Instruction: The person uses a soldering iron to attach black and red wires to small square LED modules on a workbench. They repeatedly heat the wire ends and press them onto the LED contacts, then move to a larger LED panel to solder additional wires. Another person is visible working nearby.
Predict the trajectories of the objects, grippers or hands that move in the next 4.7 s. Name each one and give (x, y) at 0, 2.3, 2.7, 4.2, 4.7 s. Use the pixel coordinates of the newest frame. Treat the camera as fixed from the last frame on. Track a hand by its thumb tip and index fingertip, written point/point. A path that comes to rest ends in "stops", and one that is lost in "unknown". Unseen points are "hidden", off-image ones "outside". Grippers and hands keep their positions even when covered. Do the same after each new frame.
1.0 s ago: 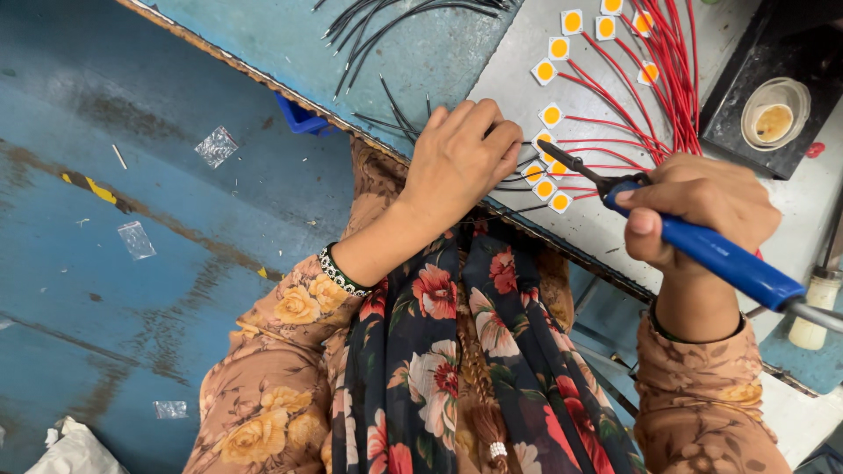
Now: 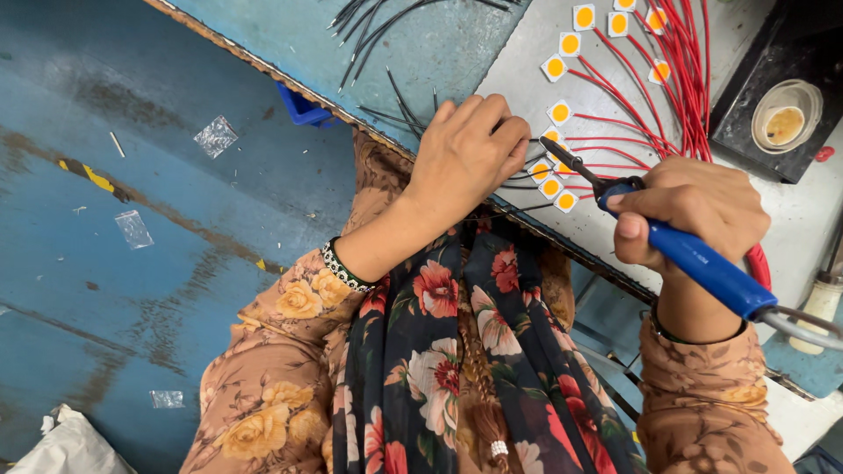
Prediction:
blue-handled soldering iron: (655, 226) (780, 249) (786, 249) (701, 209) (689, 209)
short black wire: (445, 136) (471, 152) (471, 152) hidden hidden
right hand: (615, 194)/(627, 199) outside/(815, 259) outside/(817, 261) (704, 212)/(698, 185) (686, 210)/(686, 186)

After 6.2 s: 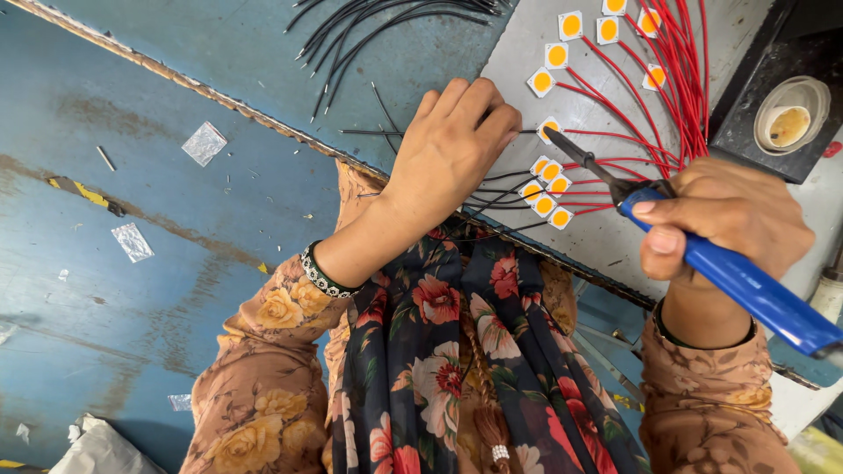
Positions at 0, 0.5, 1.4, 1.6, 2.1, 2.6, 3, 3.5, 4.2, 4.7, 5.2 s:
blue-handled soldering iron: (672, 229) (703, 228) (753, 228) (756, 226) (760, 224) (724, 168) (695, 159) (679, 158) (663, 166) (675, 165) (654, 166)
short black wire: (439, 132) (441, 134) (458, 159) stops
short black wire: hidden hidden hidden hidden (440, 53) (433, 70) (434, 73) stops
left hand: (514, 133)/(507, 126) (514, 143)/(510, 131) outside unknown
right hand: (653, 222)/(660, 202) (707, 230)/(709, 203) (807, 250)/(775, 223) (815, 247)/(779, 224) (814, 250)/(781, 224) (745, 175)/(728, 149) (681, 144)/(682, 132) (658, 143)/(663, 130) (630, 148)/(646, 140) (637, 147)/(649, 139) (617, 146)/(632, 143)

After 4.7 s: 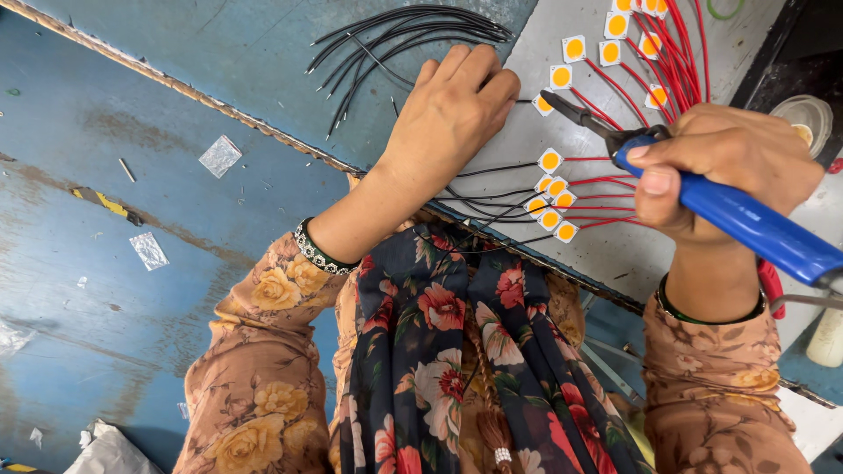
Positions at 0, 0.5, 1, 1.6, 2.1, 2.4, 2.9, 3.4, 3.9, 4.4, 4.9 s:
blue-handled soldering iron: (672, 175) (651, 176) (677, 171) (690, 177) (749, 202) (752, 207) (751, 203) (762, 201) (797, 214) (790, 223) (794, 228)
small square LED module with red lead: (545, 101) (545, 101) (545, 101) (545, 101) (538, 134) (545, 137) stops
small square LED module with red lead: (561, 76) (561, 76) (561, 76) (561, 76) (561, 76) (561, 76) (561, 76) (561, 76) (568, 59) (528, 121) (528, 121)
small square LED module with red lead: (610, 53) (610, 53) (610, 53) (610, 53) (610, 53) (610, 53) (610, 53) (610, 53) (600, 55) (580, 98) (580, 98)
short black wire: (435, 95) (436, 94) (435, 95) (436, 93) (438, 158) (451, 161) stops
left hand: (508, 101)/(502, 92) (509, 100)/(502, 92) (507, 102)/(502, 93) (508, 99)/(504, 91) (488, 130)/(484, 120) (456, 22)/(452, 3) unknown
right hand: (634, 158)/(646, 150) (615, 157)/(630, 154) (637, 162)/(648, 146) (684, 166)/(690, 148) (784, 212)/(760, 201) (794, 222)/(765, 208) (798, 214)/(768, 200) (813, 216)/(785, 196) outside/(813, 225) outside/(809, 236) outside/(800, 238)

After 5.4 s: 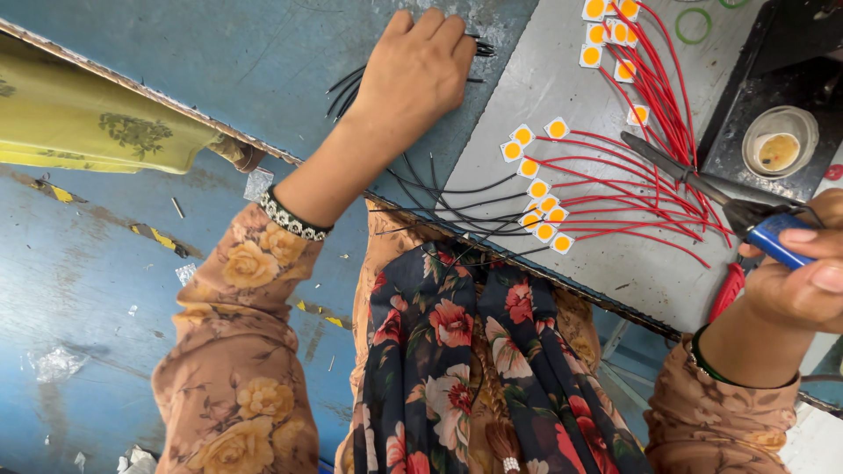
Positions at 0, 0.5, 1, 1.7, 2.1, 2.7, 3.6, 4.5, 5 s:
blue-handled soldering iron: (778, 237) (772, 235) (774, 238) (663, 232) (636, 222) (621, 216) (621, 213) (701, 212) (731, 225)
short black wire: hidden hidden hidden (412, 123) (413, 126) (413, 128) (415, 131) (411, 141) (426, 152)
left hand: (461, 61)/(452, 60) (455, 56)/(450, 45) (464, 66)/(486, 53) (481, 147)/(485, 140) (474, 147)/(484, 139) (471, 146)/(484, 138) (471, 149)/(483, 143) (472, 163)/(476, 155) (445, 41)/(430, 20)
right hand: (835, 240)/(804, 252) (828, 253)/(791, 249) (826, 257)/(786, 245) (658, 236)/(660, 208) (613, 215)/(624, 195) (596, 208)/(612, 191) (583, 202)/(601, 189) (713, 214)/(703, 196) (767, 235)/(746, 221)

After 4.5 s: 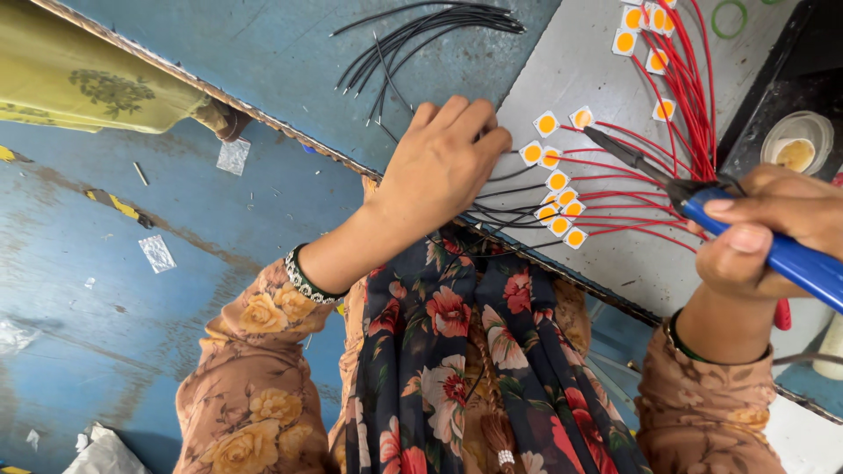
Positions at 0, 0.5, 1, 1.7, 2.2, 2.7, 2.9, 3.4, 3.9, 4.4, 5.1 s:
blue-handled soldering iron: (727, 220) (748, 233) (755, 233) (741, 234) (743, 231) (736, 223) (742, 212) (726, 197) (676, 192) (666, 196) (646, 208)
short black wire: (428, 128) (448, 140) stops
short black wire: hidden hidden hidden (449, 107) (452, 110) (457, 120) (450, 125) (444, 115) stops
left hand: (495, 155)/(501, 147) (470, 24)/outside (475, 2)/outside (511, 119)/(503, 103) (497, 101)/(498, 96) (504, 124)/(510, 102) (498, 124)/(504, 106) (505, 131)/(510, 119) (493, 128)/(507, 122) stops
right hand: (743, 222)/(728, 203) (786, 245)/(762, 230) (803, 246)/(773, 230) (776, 245)/(755, 225) (779, 244)/(751, 224) (776, 241)/(751, 229) (794, 232)/(756, 227) (776, 198)/(745, 194) (666, 171)/(671, 167) (652, 177)/(662, 171) (612, 181)/(629, 185)

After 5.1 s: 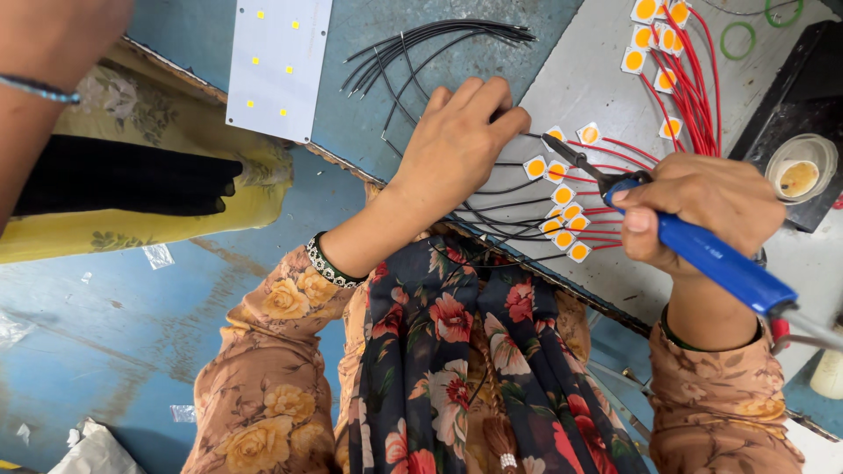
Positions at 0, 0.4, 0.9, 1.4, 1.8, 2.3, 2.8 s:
blue-handled soldering iron: (656, 220) (680, 216) (748, 219) (782, 218) (810, 224) stops
short black wire: (450, 112) (449, 110) (459, 113) (466, 105) (474, 105) stops
white rectangular LED panel: (279, 42) (279, 42) (279, 42) (279, 42) (279, 42) (320, 40) (338, 40)
left hand: (499, 136)/(518, 127) (500, 135)/(516, 125) (504, 137)/(522, 126) (509, 131)/(524, 119) (520, 142)/(521, 114) (288, 125)/(253, 104) (313, 127)/(300, 119)
right hand: (623, 192)/(639, 197) (667, 206)/(674, 188) (776, 223)/(769, 222) outside/(782, 230) outside/(812, 224) outside/(822, 225) outside/(821, 219)

